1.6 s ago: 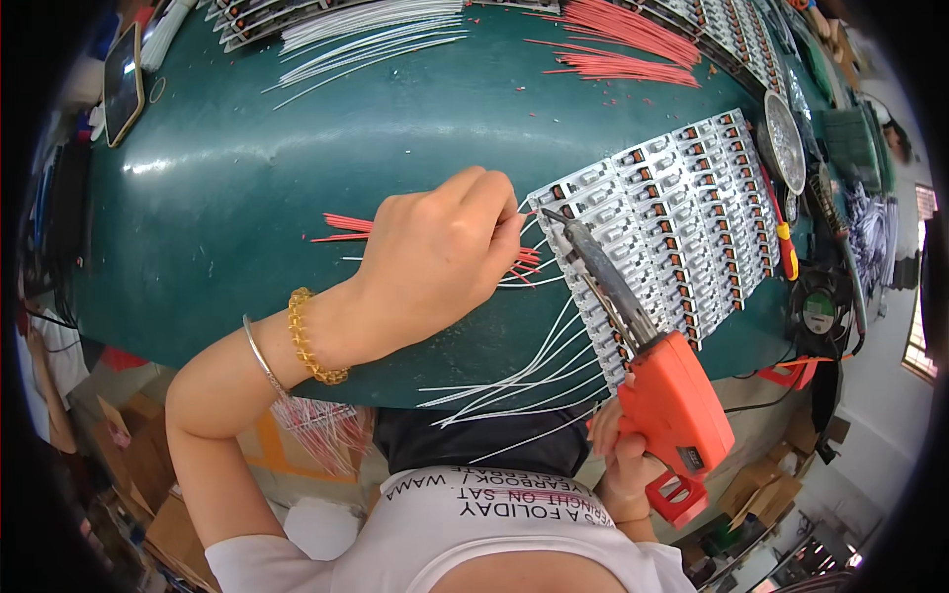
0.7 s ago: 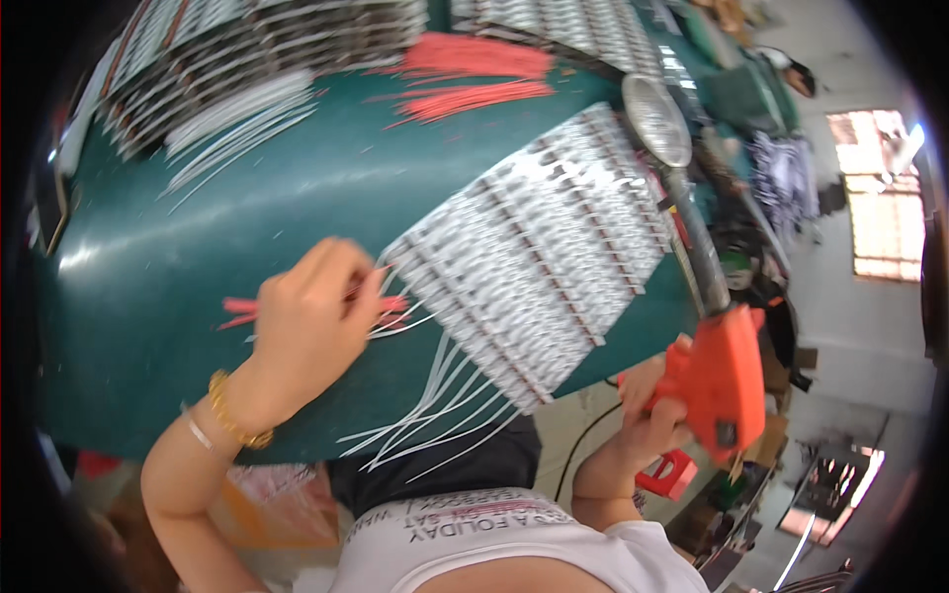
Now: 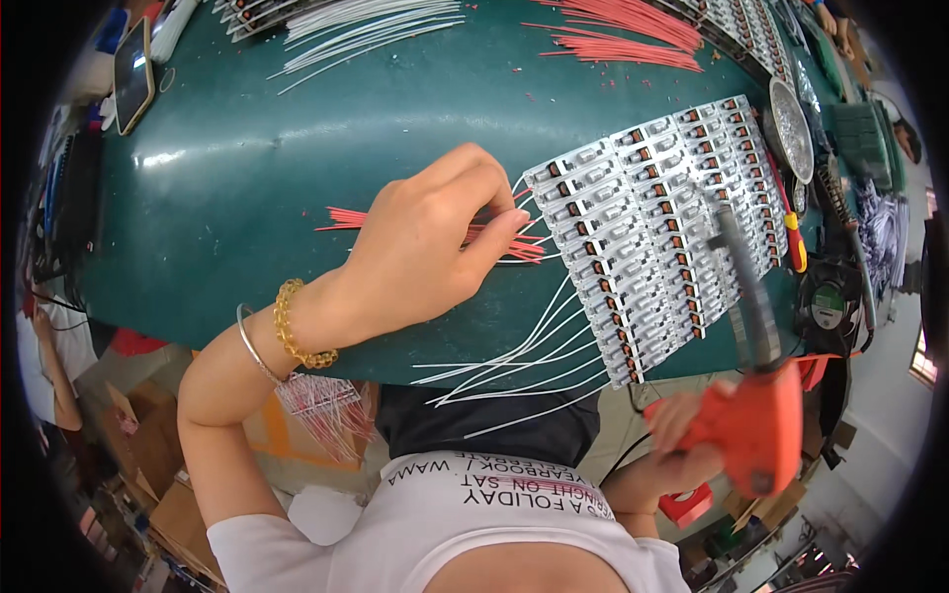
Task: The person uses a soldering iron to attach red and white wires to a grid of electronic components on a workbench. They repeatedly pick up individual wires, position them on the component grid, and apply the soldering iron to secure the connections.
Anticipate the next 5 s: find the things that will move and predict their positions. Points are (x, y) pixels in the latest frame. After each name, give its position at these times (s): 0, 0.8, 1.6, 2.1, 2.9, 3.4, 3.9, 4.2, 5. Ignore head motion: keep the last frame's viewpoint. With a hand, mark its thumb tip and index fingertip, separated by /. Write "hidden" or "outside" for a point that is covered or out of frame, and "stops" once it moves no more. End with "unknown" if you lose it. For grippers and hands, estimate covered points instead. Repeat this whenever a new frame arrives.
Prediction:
orange soldering gun: (762, 403) (680, 392) (691, 403) (695, 412) (680, 415) (689, 413) (666, 412) (676, 427) (673, 426)
bunch of red wires: (437, 233) (449, 235) (464, 248) (463, 254) (457, 252) (465, 256) (462, 259) (460, 258) (475, 276)
left hand: (504, 218)/(492, 214) (519, 215)/(509, 214) (517, 246)/(512, 246) (520, 235)/(516, 234) (522, 235)/(516, 237) (526, 251)/(522, 248) (521, 250)/(515, 249) (521, 250)/(514, 252) (536, 269)/(531, 269)
right hand: (712, 464)/(715, 373) (616, 431)/(623, 396) (647, 472)/(650, 382) (647, 459)/(641, 399) (611, 443)/(606, 436) (646, 468)/(646, 383) (604, 448)/(603, 438) (607, 449)/(604, 440) (615, 444)/(613, 431)

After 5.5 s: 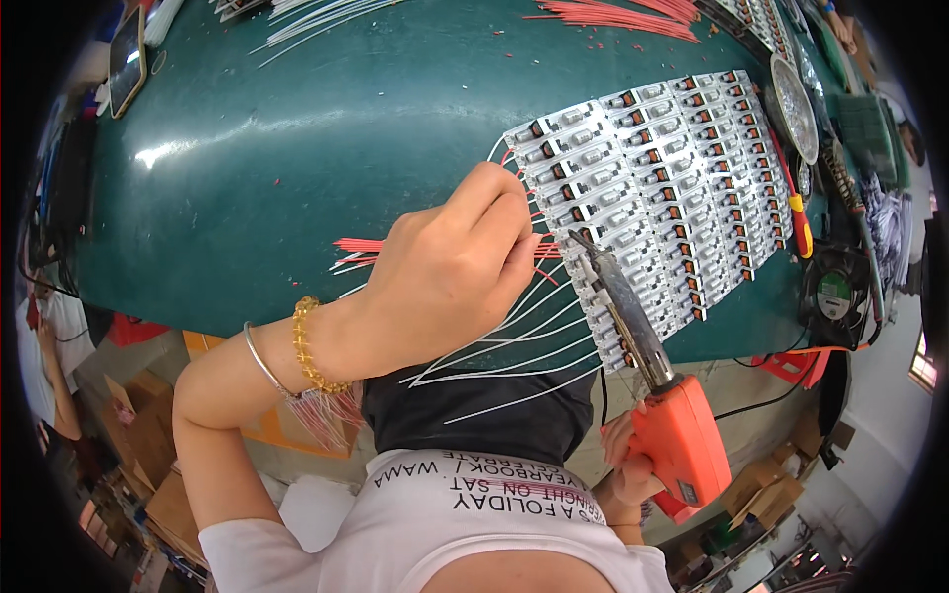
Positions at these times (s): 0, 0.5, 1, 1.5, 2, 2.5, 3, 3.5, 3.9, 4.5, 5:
orange soldering gun: (675, 415) (687, 416) (682, 424) (671, 426) (682, 427) (686, 439) (675, 439) (675, 440) (666, 430) (660, 431) (671, 437)
bunch of red wires: (448, 249) (456, 250) (467, 286) (461, 289) (459, 289) (472, 302) (470, 301) stops
left hand: (516, 240)/(509, 239) (521, 249)/(514, 244) (526, 274)/(514, 283) (528, 271)/(516, 279) (532, 271)/(515, 280) (546, 285)/(532, 296) (546, 285)/(529, 298) (546, 283)/(527, 298) (542, 271)/(532, 288) unknown
right hand: (608, 433)/(606, 424) (650, 471)/(646, 389) (655, 470)/(638, 406) (603, 450)/(604, 438) (630, 481)/(647, 406) (637, 491)/(649, 414) (604, 459)/(605, 443) (608, 460)/(613, 437) (614, 462)/(606, 433) (600, 454)/(605, 433) (619, 471)/(611, 437)

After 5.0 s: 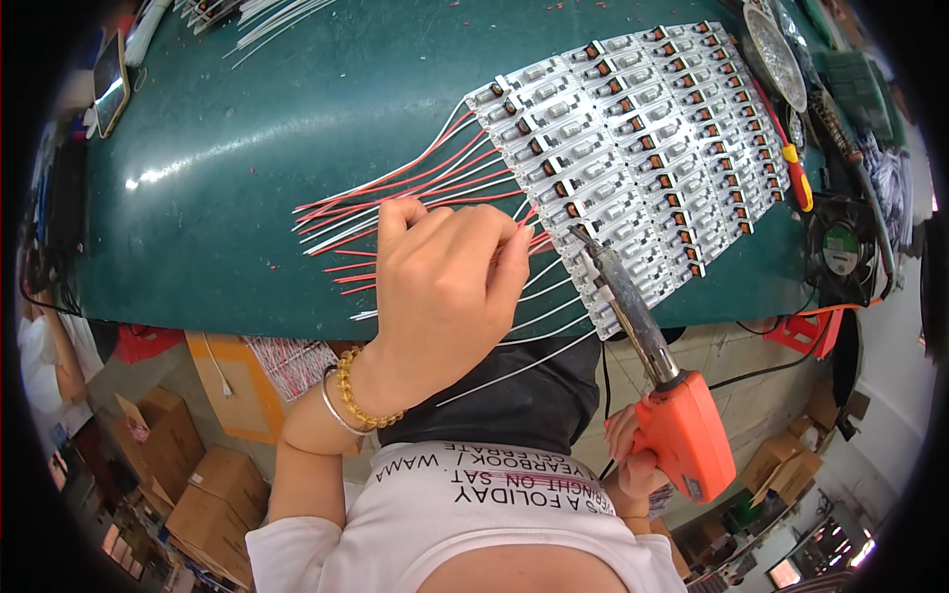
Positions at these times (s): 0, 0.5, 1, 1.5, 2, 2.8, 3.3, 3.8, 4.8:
orange soldering gun: (681, 411) (679, 425) (681, 429) (674, 437) (671, 441) (672, 446) (672, 444) (670, 446) (685, 449)
bunch of red wires: (443, 265) (454, 281) (453, 280) (460, 293) (460, 297) stops
left hand: (517, 230)/(510, 249) (520, 266)/(512, 271) (521, 266)/(516, 269) (536, 290)/(526, 292) (527, 286)/(527, 289) (544, 298)/(540, 307) (540, 294)/(541, 302) (538, 295)/(540, 302) (528, 297)/(530, 305)
right hand: (626, 449)/(618, 414) (620, 458)/(624, 434) (605, 454)/(609, 428) (611, 462)/(618, 433) (604, 457)/(609, 443) (612, 468)/(615, 455) (614, 473)/(625, 436) (613, 479)/(634, 430) (628, 459)/(624, 453)

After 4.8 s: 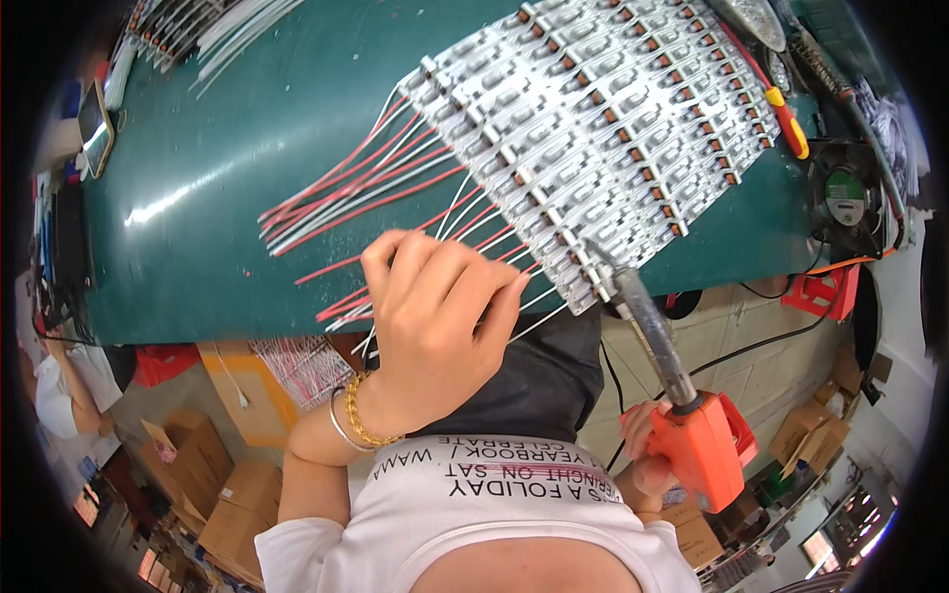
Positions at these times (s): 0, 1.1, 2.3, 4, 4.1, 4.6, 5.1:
orange soldering gun: (695, 430) (830, 258) (805, 329) (691, 436) (689, 442) (685, 446) (670, 441)
bunch of red wires: hidden outside outside (474, 333) (476, 332) (475, 346) (471, 343)
left hand: (502, 279)/(501, 285) outside (496, 11)/(478, 7) (522, 324)/(521, 318) (527, 323)/(526, 316) (515, 320)/(514, 321) (517, 319)/(513, 322)
right hand: (633, 444)/(631, 438) (801, 292)/(796, 241) (776, 381)/(768, 304) (642, 490)/(651, 409) (649, 496)/(655, 409) (641, 488)/(649, 422) (603, 474)/(628, 438)

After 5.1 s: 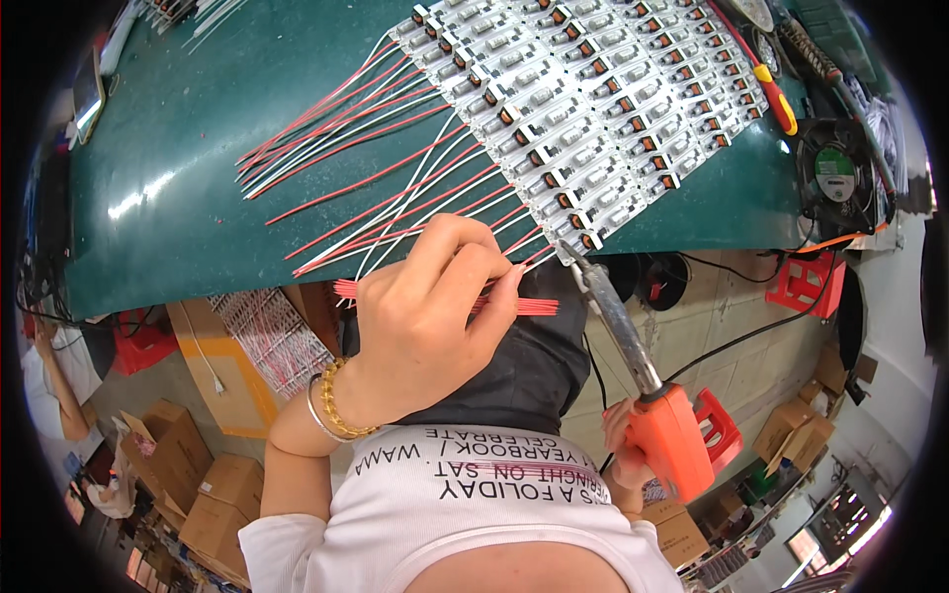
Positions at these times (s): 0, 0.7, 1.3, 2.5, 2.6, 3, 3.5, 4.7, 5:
orange soldering gun: (663, 421) (680, 428) (690, 438) (681, 430) (700, 422) (774, 340) (731, 158) (730, 191) (755, 206)
bunch of red wires: (448, 299) (445, 317) (369, 318) (474, 320) (478, 322) (358, 317) (427, 26) (412, 46) (426, 25)
left hand: (499, 275)/(494, 275) (496, 296)/(513, 279) (370, 259)/(363, 257) (509, 292)/(516, 282) (513, 305)/(517, 292) (400, 299)/(385, 281) (474, 9)/(444, 14) (467, 26)/(447, 23) (480, 6)/(442, 8)
right hand: (593, 457)/(617, 419) (619, 472)/(651, 392) (644, 485)/(655, 396) (629, 454)/(623, 429) (652, 468)/(654, 394) (739, 402)/(732, 294) (742, 234)/(689, 179) (714, 269)/(688, 208) (732, 288)/(704, 211)

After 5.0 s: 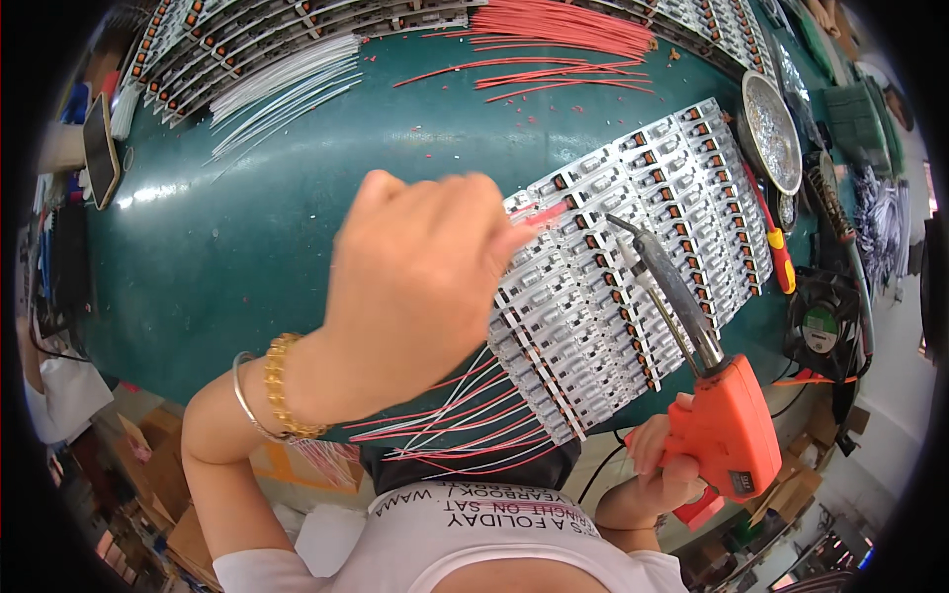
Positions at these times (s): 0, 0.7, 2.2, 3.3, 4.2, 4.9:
orange soldering gun: (722, 397) (694, 386) (691, 397) (698, 424) (684, 426) (685, 409)
bunch of red wires: (464, 252) (459, 266) hidden (487, 301) (480, 298) (474, 300)
left hand: (518, 225)/(481, 237) (522, 240)/(496, 252) unknown
right hand: (676, 474)/(683, 383) (640, 456)/(665, 394) (649, 471)/(658, 405) (657, 488)/(657, 407) (622, 457)/(624, 434) (653, 456)/(654, 404)

